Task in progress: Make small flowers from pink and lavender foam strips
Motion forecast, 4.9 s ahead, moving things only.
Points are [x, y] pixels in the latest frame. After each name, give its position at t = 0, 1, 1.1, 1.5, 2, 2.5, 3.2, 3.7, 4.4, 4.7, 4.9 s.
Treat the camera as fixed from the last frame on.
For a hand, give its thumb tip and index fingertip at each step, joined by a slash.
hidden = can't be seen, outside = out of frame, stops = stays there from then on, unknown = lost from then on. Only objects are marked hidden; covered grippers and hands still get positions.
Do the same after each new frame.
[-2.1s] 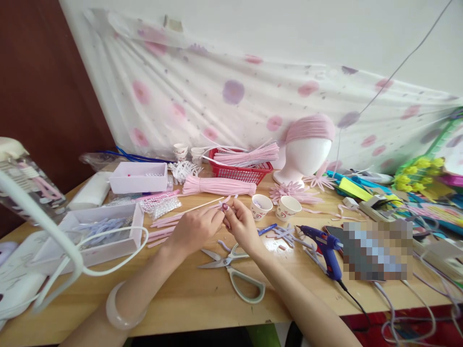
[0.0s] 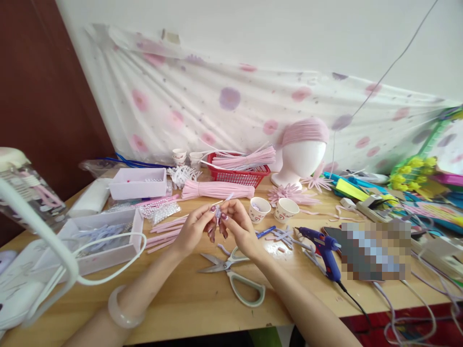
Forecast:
small lavender foam-strip flower: [218, 213] [213, 221] [214, 220] [213, 226] [212, 225] [217, 214] [219, 211] stops
left hand: [218, 208]/[213, 222] [216, 217]/[209, 228] [217, 214]/[208, 225] [215, 217]/[204, 227] [217, 216]/[206, 229] [218, 209]/[215, 223] [216, 216]/[214, 227] [219, 211]/[219, 221] [222, 220]/[216, 231] [220, 207]/[216, 222] [223, 211]/[213, 223]
right hand: [222, 214]/[223, 212] [217, 224]/[212, 227] [220, 221]/[213, 223] [222, 221]/[212, 223] [216, 226]/[213, 227] [224, 218]/[219, 223] [225, 219]/[223, 223] [222, 212]/[226, 217] [220, 211]/[218, 216] [221, 215]/[218, 220] [219, 218]/[217, 224]

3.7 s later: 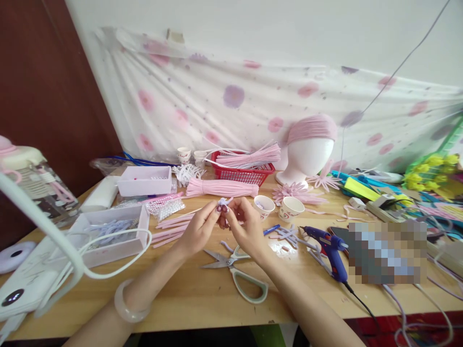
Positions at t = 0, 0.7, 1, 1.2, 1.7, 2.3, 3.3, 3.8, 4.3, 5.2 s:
small lavender foam-strip flower: [223, 204] [221, 204] [223, 204] [223, 206] [224, 208] [224, 213] [228, 213] [229, 216] [230, 214] [233, 214]
left hand: [222, 208]/[222, 218] [225, 217]/[218, 228] [222, 204]/[219, 218] [226, 208]/[216, 220] [225, 212]/[218, 220] [222, 216]/[216, 226] [225, 220]/[224, 207] [225, 232]/[232, 227] [226, 225]/[225, 223] [234, 221]/[234, 212]
right hand: [225, 209]/[229, 214] [223, 208]/[221, 213] [224, 212]/[221, 217] [222, 215]/[221, 221] [225, 215]/[229, 218] [226, 221]/[224, 219] [233, 203]/[239, 193] [228, 206]/[235, 196] [232, 203]/[231, 198] [235, 197]/[237, 210]

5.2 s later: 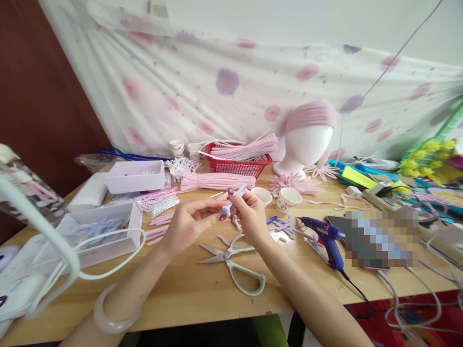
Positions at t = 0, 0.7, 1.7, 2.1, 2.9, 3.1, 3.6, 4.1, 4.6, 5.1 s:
small lavender foam-strip flower: [227, 208] [219, 204] [222, 205] [222, 208] [225, 205] [224, 207] [222, 205] [219, 206] [218, 209] [218, 204]
left hand: [228, 216]/[229, 207] [218, 207]/[216, 202] [221, 204]/[220, 206] [222, 203]/[221, 209] [223, 206]/[217, 204] [222, 206]/[215, 203] [216, 207]/[218, 206] [218, 208]/[218, 213] [219, 208]/[217, 211] [219, 206]/[218, 209]
right hand: [229, 190]/[232, 204] [224, 200]/[225, 214] [227, 201]/[228, 217] [226, 203]/[226, 218] [231, 201]/[228, 215] [228, 204]/[226, 215] [226, 205]/[224, 216] [224, 199]/[225, 215] [220, 201]/[223, 217] [224, 209]/[227, 220]

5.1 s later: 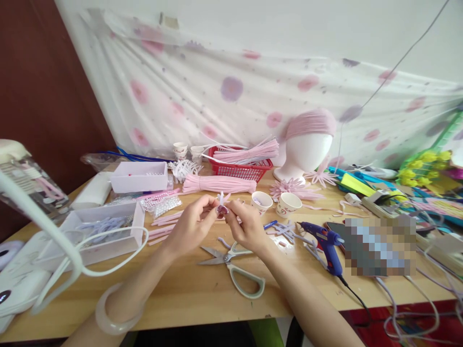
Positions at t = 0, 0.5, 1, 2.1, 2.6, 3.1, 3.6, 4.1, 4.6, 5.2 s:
small lavender foam-strip flower: [221, 206] [224, 210] [224, 207] [226, 212] [224, 210] [221, 207] [213, 204] [216, 210] [219, 214] [219, 218]
left hand: [222, 208]/[221, 211] [218, 214]/[221, 216] [224, 212]/[225, 223] [228, 211]/[222, 224] [219, 202]/[220, 220] [222, 208]/[219, 201] [211, 208]/[210, 203] [215, 212]/[211, 210] [216, 216]/[218, 214] [220, 223]/[217, 223]
right hand: [227, 211]/[229, 222] [226, 201]/[224, 218] [228, 202]/[229, 220] [226, 208]/[226, 224] [240, 199]/[225, 222] [226, 199]/[228, 218] [223, 205]/[225, 212] [226, 200]/[233, 208] [231, 199]/[229, 218] [224, 203]/[226, 217]

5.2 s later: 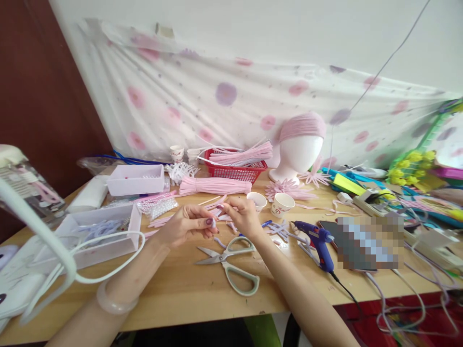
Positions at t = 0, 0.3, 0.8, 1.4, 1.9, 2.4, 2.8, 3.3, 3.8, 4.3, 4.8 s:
small lavender foam-strip flower: [214, 218] [215, 217] [217, 205] [218, 205] [218, 205] [219, 206] [218, 211] [217, 211] [219, 215] [226, 223] [224, 218]
left hand: [214, 222]/[212, 222] [216, 221]/[216, 220] [216, 212]/[223, 203] [218, 210]/[220, 207] [218, 205]/[219, 207] [210, 208]/[217, 207] [208, 214]/[216, 211] [209, 211]/[215, 208] [210, 216]/[217, 212] [216, 222]/[222, 222] [213, 220]/[220, 217]
right hand: [219, 203]/[221, 217] [219, 203]/[222, 217] [224, 198]/[224, 210] [221, 200]/[220, 211] [221, 199]/[220, 211] [220, 200]/[225, 216] [218, 203]/[226, 219] [217, 203]/[223, 218] [216, 198]/[215, 227] [213, 215]/[221, 222] unknown

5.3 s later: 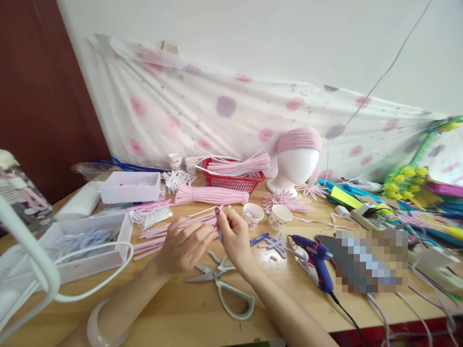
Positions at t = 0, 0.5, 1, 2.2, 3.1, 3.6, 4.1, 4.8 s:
small lavender foam-strip flower: [219, 231] [221, 233] [218, 228] [219, 228] [217, 230] [219, 229] [213, 218] [211, 215]
left hand: [210, 237]/[217, 235] [214, 233]/[218, 234] [216, 232]/[218, 235] [219, 230]/[216, 242] [218, 230]/[218, 236] [216, 226]/[215, 236] [209, 221]/[208, 225] [215, 225]/[210, 222]
right hand: [218, 210]/[223, 230] [226, 212]/[234, 232] [224, 215]/[228, 234] [224, 214]/[232, 229] [222, 213]/[226, 229] [224, 206]/[223, 228] [221, 209]/[221, 216] [216, 212]/[220, 229]

